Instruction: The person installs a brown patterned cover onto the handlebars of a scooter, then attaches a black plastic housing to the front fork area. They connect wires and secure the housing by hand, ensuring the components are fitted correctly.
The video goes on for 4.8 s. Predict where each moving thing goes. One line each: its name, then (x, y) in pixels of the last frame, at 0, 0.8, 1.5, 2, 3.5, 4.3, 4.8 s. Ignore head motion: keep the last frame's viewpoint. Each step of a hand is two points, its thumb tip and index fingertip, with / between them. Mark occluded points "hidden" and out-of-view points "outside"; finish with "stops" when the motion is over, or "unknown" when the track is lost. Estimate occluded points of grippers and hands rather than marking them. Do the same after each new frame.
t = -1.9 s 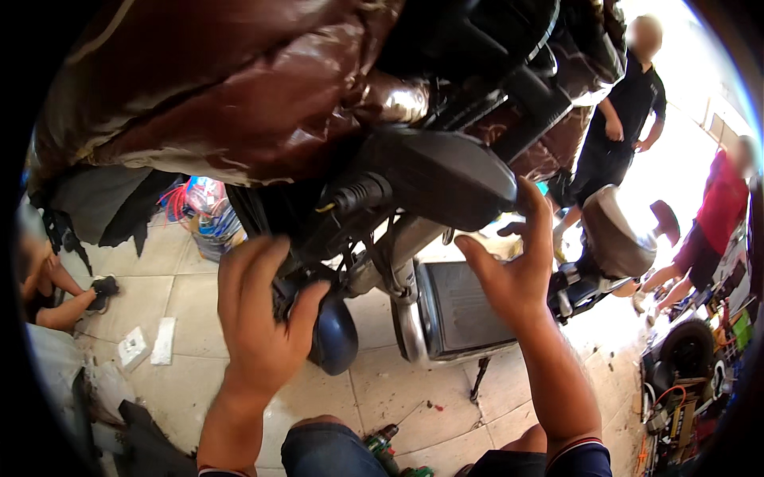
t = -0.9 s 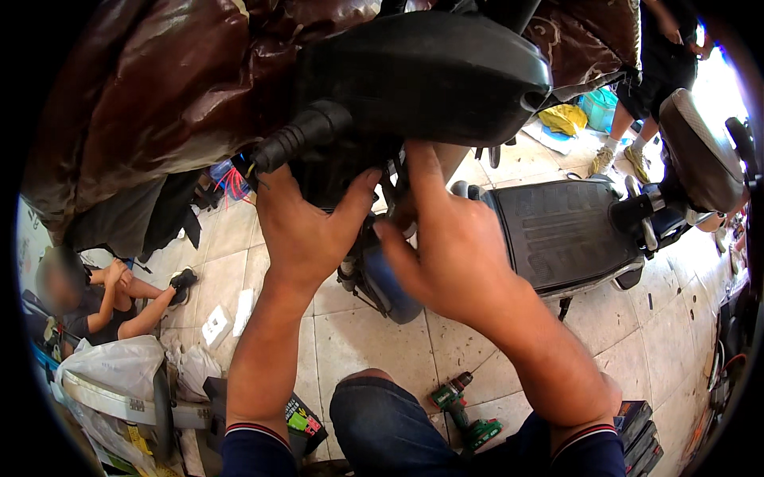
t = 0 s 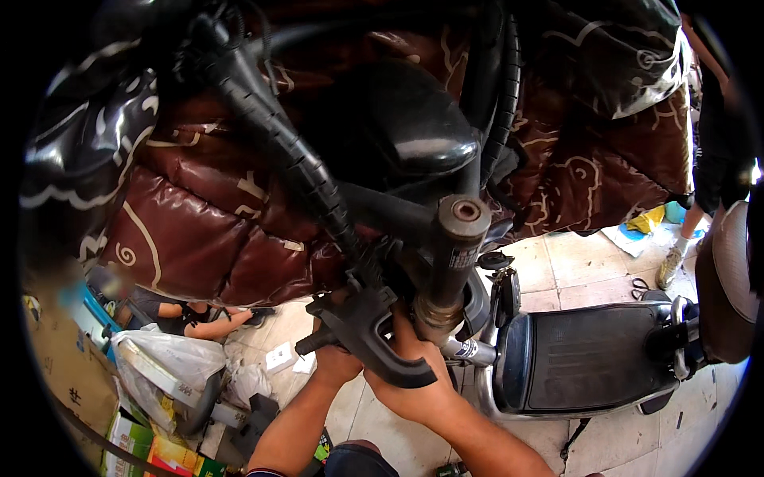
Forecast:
black plastic housing: (358, 324) (355, 335) (388, 318) (412, 323) (403, 312) (411, 297) (412, 301)
left hand: (381, 341)/(351, 297) (389, 341)/(369, 306) (400, 336)/(373, 298) (407, 337)/(380, 295) (405, 331)/(375, 278) (401, 317)/(385, 282) (403, 323)/(377, 281)
right hand: (371, 363)/(398, 296) (384, 376)/(402, 310) (432, 376)/(443, 357) (447, 379)/(457, 367) (406, 343)/(358, 240) (438, 345)/(475, 255) (447, 333)/(469, 303)

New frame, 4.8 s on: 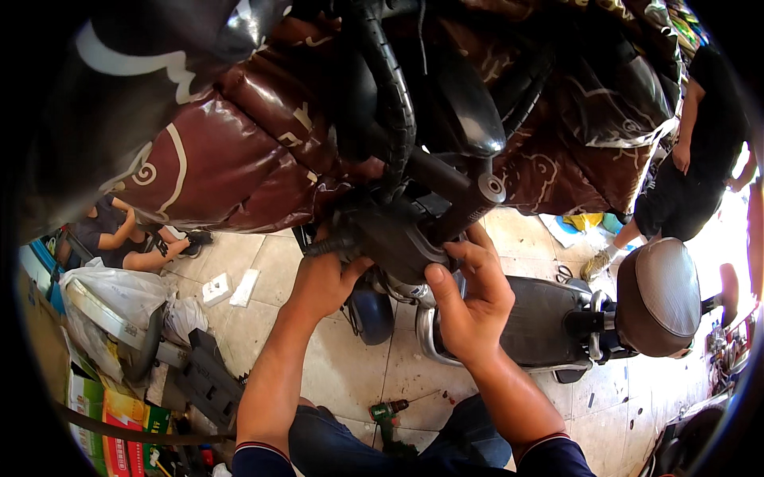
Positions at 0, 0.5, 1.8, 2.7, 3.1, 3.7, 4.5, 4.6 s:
black plastic housing: (388, 241) (384, 247) (389, 239) (393, 239) (384, 229) (381, 228) (384, 219) (383, 221)
left hand: (370, 260)/(348, 219) (369, 260)/(340, 217) (367, 255)/(351, 222) (370, 258)/(358, 224) (372, 258)/(363, 229) (377, 256)/(371, 225) (332, 257)/(323, 252) (332, 256)/(324, 252)
right hand: (427, 270)/(445, 249) (432, 276)/(464, 235) (392, 281)/(440, 199) (408, 270)/(441, 202) (400, 240)/(440, 202) (403, 241)/(438, 187) (417, 241)/(451, 201) (421, 251)/(458, 211)

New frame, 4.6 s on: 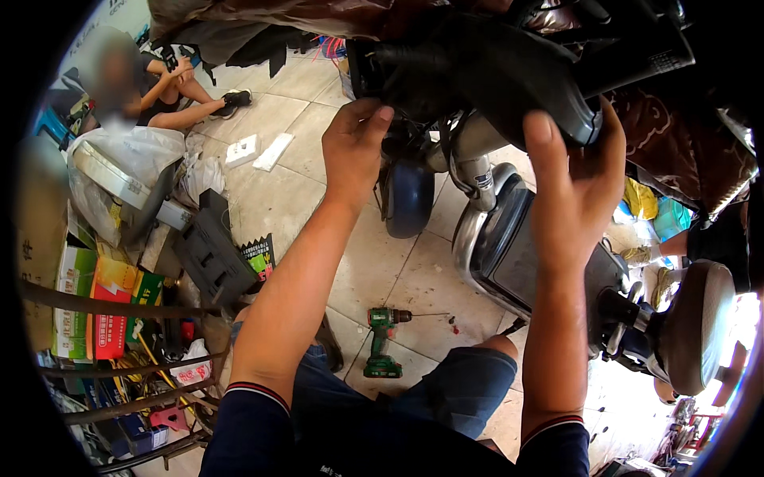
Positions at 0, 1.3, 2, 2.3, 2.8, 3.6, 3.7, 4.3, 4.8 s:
black plastic housing: (477, 74) (429, 89) (446, 79) (450, 76) (462, 82) (474, 90) (476, 88) (499, 94) (477, 72)
left hand: (391, 107)/(382, 104) (391, 94)/(422, 114) (379, 86)/(417, 112) (381, 89)/(418, 115) (387, 93)/(430, 118) (393, 97)/(424, 107) (394, 99)/(424, 107) (398, 98)/(433, 105) (382, 88)/(429, 110)
right hand: (535, 112)/(581, 94) (466, 159)/(490, 144) (401, 180)/(450, 131) (394, 169)/(442, 124) (389, 158)/(447, 123) (461, 162)/(471, 165) (461, 164)/(478, 166) (479, 134)/(491, 134) (465, 145)/(485, 133)

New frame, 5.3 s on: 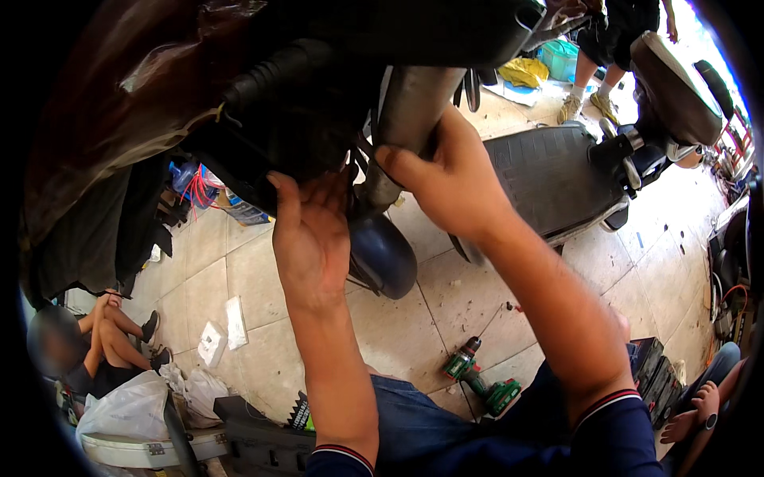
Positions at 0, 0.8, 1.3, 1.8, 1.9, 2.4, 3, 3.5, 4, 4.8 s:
black plastic housing: (322, 89) (320, 90) (319, 86) (315, 84) (313, 84) (311, 82) (311, 89) (309, 83) (304, 93) (305, 106)
black cables: (372, 155) (392, 158) (367, 143) (356, 135) (358, 132) (367, 136) (356, 144) (387, 170) (360, 155) (365, 167)
left hand: (264, 173)/(327, 153) (258, 178)/(326, 154) (265, 175)/(323, 151) (262, 173)/(324, 150) (259, 176)/(323, 152) (266, 168)/(331, 148) (314, 168)/(287, 166) (330, 166)/(280, 138) (315, 161)/(258, 99) (328, 156)/(265, 98)
right hand: (384, 152)/(399, 122) (418, 189)/(414, 152) (391, 198)/(380, 145) (374, 188)/(370, 134) (380, 186)/(372, 132) (368, 191)/(359, 134) (376, 190)/(364, 154) (415, 194)/(430, 154) (367, 157)/(411, 126) (371, 155)/(405, 128)

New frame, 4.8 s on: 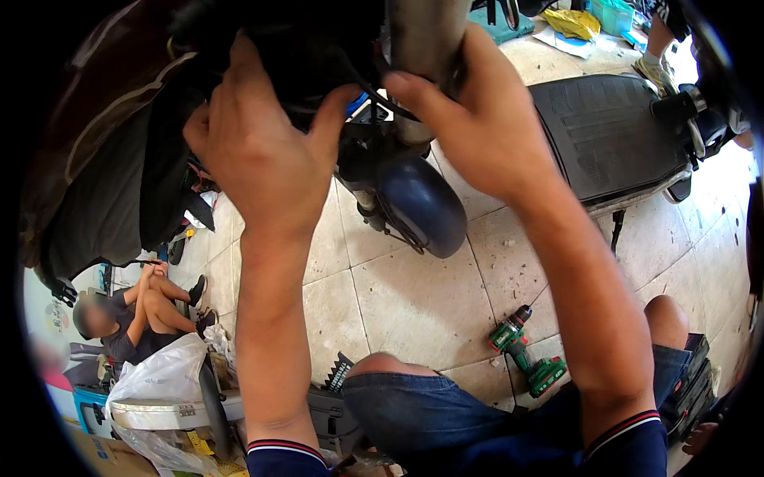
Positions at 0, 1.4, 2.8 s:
black cables: (384, 101) (408, 109) (406, 106)
left hand: (342, 94)/(253, 40) (349, 92)/(257, 39) (342, 93)/(259, 20)
right hand: (391, 87)/(432, 56) (413, 107)/(468, 38) (462, 77)/(406, 71)

